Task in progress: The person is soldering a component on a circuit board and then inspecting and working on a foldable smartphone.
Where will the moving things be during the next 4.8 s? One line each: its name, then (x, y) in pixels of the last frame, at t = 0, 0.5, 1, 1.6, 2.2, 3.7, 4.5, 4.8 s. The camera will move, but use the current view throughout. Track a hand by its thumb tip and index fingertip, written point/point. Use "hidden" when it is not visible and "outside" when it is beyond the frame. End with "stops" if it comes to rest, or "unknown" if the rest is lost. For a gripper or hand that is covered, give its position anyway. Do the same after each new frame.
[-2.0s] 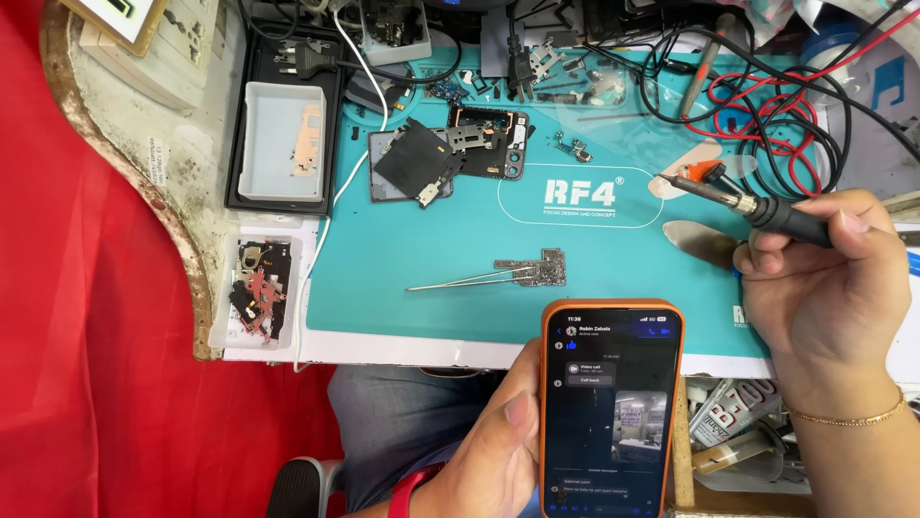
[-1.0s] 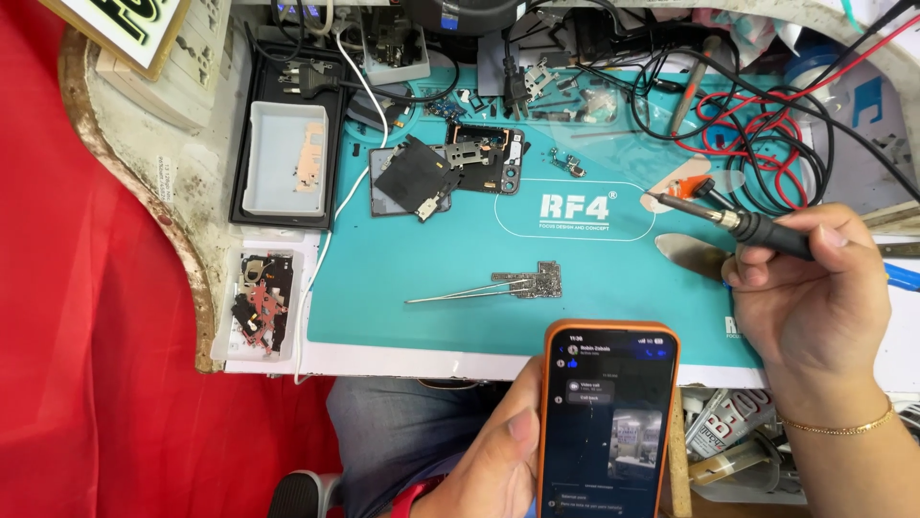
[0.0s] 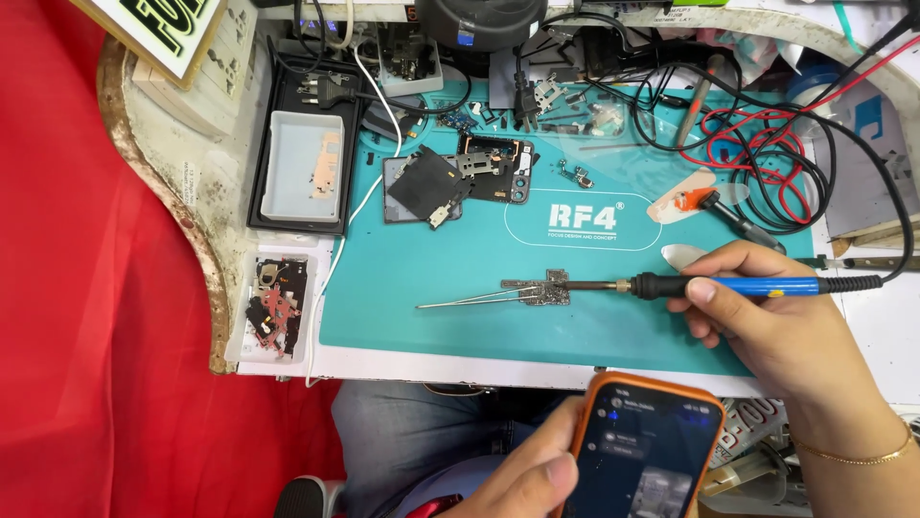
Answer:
smartphone in orange case: (640, 460) (609, 430) (593, 418) (628, 391) (572, 403) (597, 393) (640, 407) (741, 398)
blue and black soldering iron: (697, 286) (696, 283) (687, 277) (678, 286) stops
left hand: (567, 448)/(650, 389) (533, 415)/(595, 349) (510, 416)/(586, 337) (553, 357)/(614, 302) (507, 344)/(517, 301) (536, 368)/(539, 284) (621, 478)/(617, 357) (578, 454)/(586, 380)
right hand: (693, 285)/(689, 279) (715, 280)/(702, 269) (821, 265)/(757, 256) (741, 399)/(629, 374) (607, 493)/(556, 366) (629, 474)/(591, 356) (610, 499)/(601, 374) (765, 326)/(696, 318)

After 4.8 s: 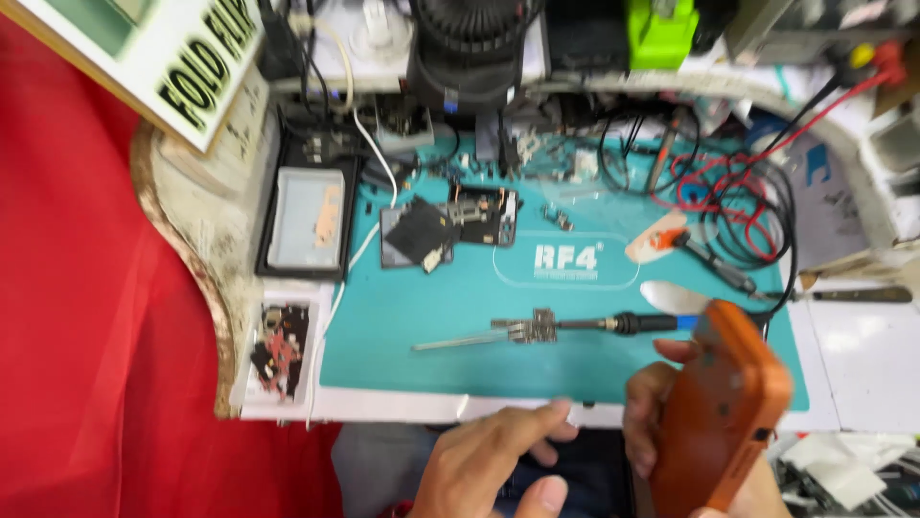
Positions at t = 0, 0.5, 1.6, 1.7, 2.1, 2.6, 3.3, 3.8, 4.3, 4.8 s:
smartphone in orange case: (714, 420) (840, 400) (745, 415) (679, 432) (595, 460) (587, 462) (702, 432) (594, 469) (502, 471) (459, 465)
white charging cable: (362, 248) (362, 248) (362, 248) (362, 248) (362, 248) (362, 248) (362, 248) (344, 241) (358, 228) (383, 215)
shallow wooden drawer: hidden hidden hidden hidden hidden hidden (462, 410) (453, 453) stops
left hand: (558, 475)/(565, 405) (527, 497)/(532, 467) (513, 469)/(523, 424) (533, 471)/(533, 402) (551, 479)/(576, 421) (550, 478)/(563, 425) (504, 490)/(476, 423) (318, 470)/(309, 472) (203, 353)/(220, 280) (211, 344)/(192, 305)
right hand: (734, 351)/(667, 345) (837, 454)/(912, 267) (764, 468)/(689, 337) outside/(639, 326) outside/(597, 403) outside/(586, 411) (721, 458)/(703, 377) outside/(589, 410) (529, 496)/(488, 439) (493, 503)/(460, 464)

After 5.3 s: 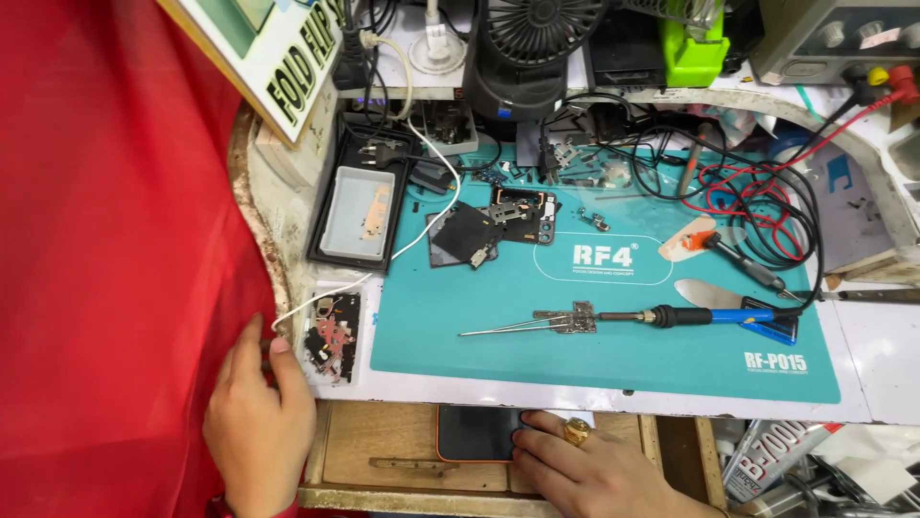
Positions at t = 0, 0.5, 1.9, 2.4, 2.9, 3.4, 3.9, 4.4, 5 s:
smartphone in orange case: (496, 435) (530, 427) stops
blue and black soldering iron: (691, 317) (691, 317) (777, 290) (737, 334) (736, 342) (715, 365) (713, 361) stops
metal tweezers: (510, 328) (510, 328) (510, 328) (537, 317) (550, 318) (535, 328) stops
left hand: (278, 349)/(257, 317) (495, 371)/(493, 353) (740, 287)/(764, 266) (532, 326)/(518, 327) (509, 328)/(538, 322) (507, 342)/(547, 333) stops
right hand: (535, 472)/(518, 452) (771, 358)/(755, 359) (786, 286)/(747, 275) (739, 330)/(723, 327) (717, 335)/(717, 335) (693, 358)/(693, 359) stops

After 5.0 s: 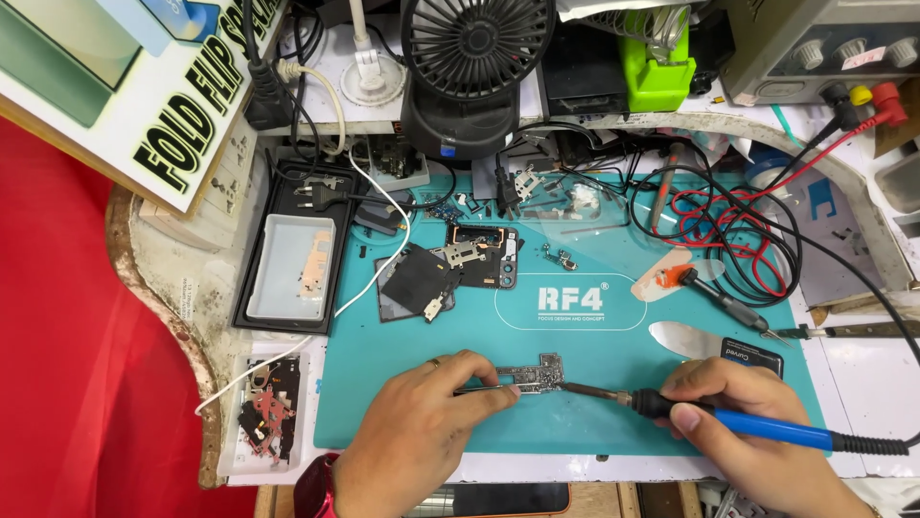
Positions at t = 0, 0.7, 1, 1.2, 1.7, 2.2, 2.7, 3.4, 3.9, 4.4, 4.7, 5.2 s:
blue and black soldering iron: (693, 413) (691, 417) (712, 405) (717, 396) (714, 394) (712, 397) (697, 410) (697, 410) (695, 409) (696, 409) (698, 412) (708, 405)
metal tweezers: (499, 387) (500, 389) (520, 378) (516, 376) (512, 390) (513, 388) (520, 387) stops
left hand: (472, 402)/(513, 396) (470, 404)/(512, 398) (461, 393)/(507, 380) (457, 393)/(500, 372) (477, 398)/(498, 386) (467, 397)/(496, 387) (471, 398)/(503, 391) stops
right hand: (676, 408)/(674, 404) (673, 414)/(670, 408) (705, 400)/(689, 386) (719, 387)/(692, 379) (713, 385)/(690, 377) (710, 391)/(689, 381) (683, 405)/(669, 397) (683, 404)/(668, 397) (682, 403)/(668, 394) (683, 404)/(668, 397) (681, 405)/(670, 401) (698, 398)/(683, 391)

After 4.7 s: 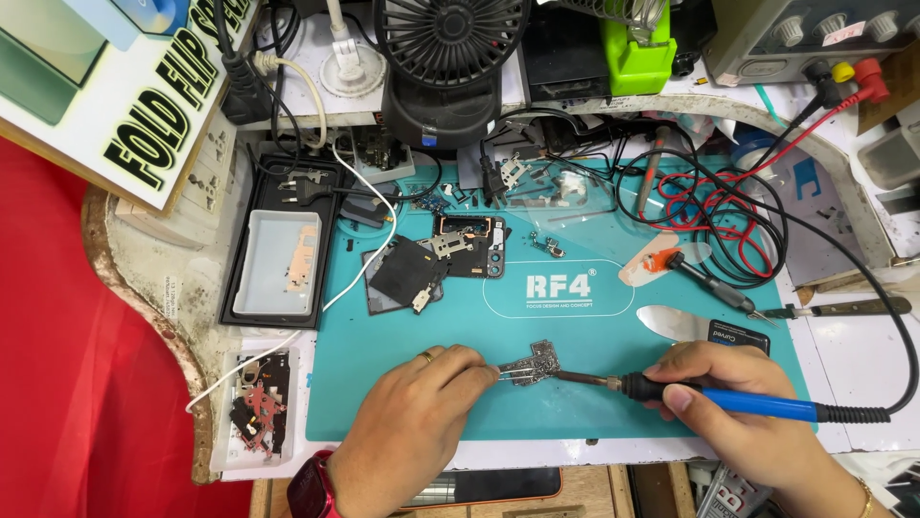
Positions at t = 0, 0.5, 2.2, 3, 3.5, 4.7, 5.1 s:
blue and black soldering iron: (684, 394) (695, 387) (734, 345) (743, 342) (724, 341) (696, 334) (704, 336)
metal tweezers: (507, 373) (508, 374) (439, 380) stops
small translucent plastic bottle: hidden hidden hidden hidden hidden (765, 507) outside
left hand: (465, 386)/(491, 378) (469, 388)/(492, 376) (699, 30)/(683, 25) (683, 319)/(692, 324) (676, 316)/(678, 314) (606, 321)/(638, 321) (613, 324)/(644, 327)
right hand: (667, 388)/(657, 385) (685, 381)/(670, 375) (739, 337)/(706, 333) (854, 407)/(785, 382) outside/(695, 484) outside/(819, 490) outside

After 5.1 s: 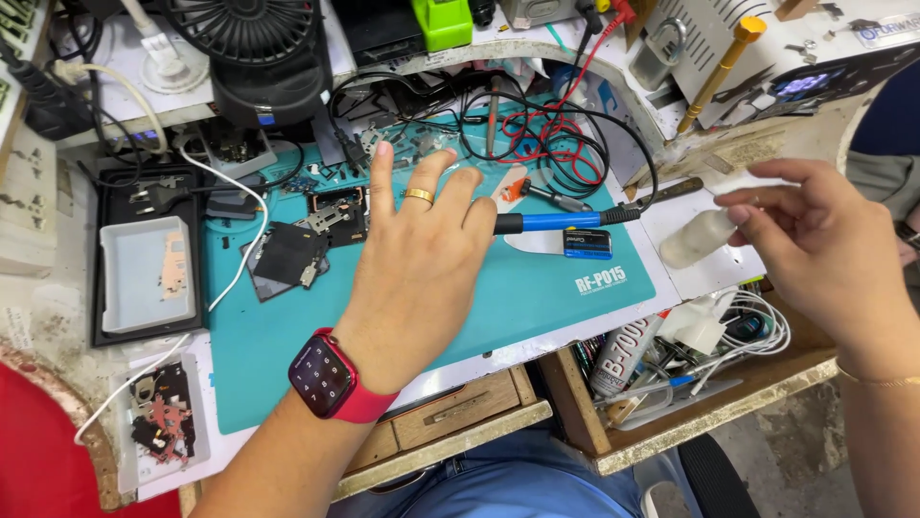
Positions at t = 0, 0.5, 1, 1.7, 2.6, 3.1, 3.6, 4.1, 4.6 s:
blue and black soldering iron: (517, 223) (506, 220) (484, 222) (484, 226) (566, 223) (557, 266) (546, 270) stops
metal tweezers: (348, 345) (348, 345) (348, 345) hidden (408, 316) (421, 319) stops
small translucent plastic bottle: (700, 237) (690, 223) (673, 247) (747, 209) hidden hidden hidden hidden hidden
left hand: (447, 232)/(474, 230) (442, 231)/(465, 225) (436, 236)/(449, 236) (454, 243)/(446, 238) (379, 332)/(377, 322) (360, 330)/(385, 321) (374, 323)/(390, 317) stops
right hand: (743, 214)/(761, 177) (772, 222)/(801, 213) (666, 257)/(678, 269) (736, 219)/(781, 199) (590, 216)/(592, 220) (566, 255)/(556, 258) (552, 259)/(543, 267) stops

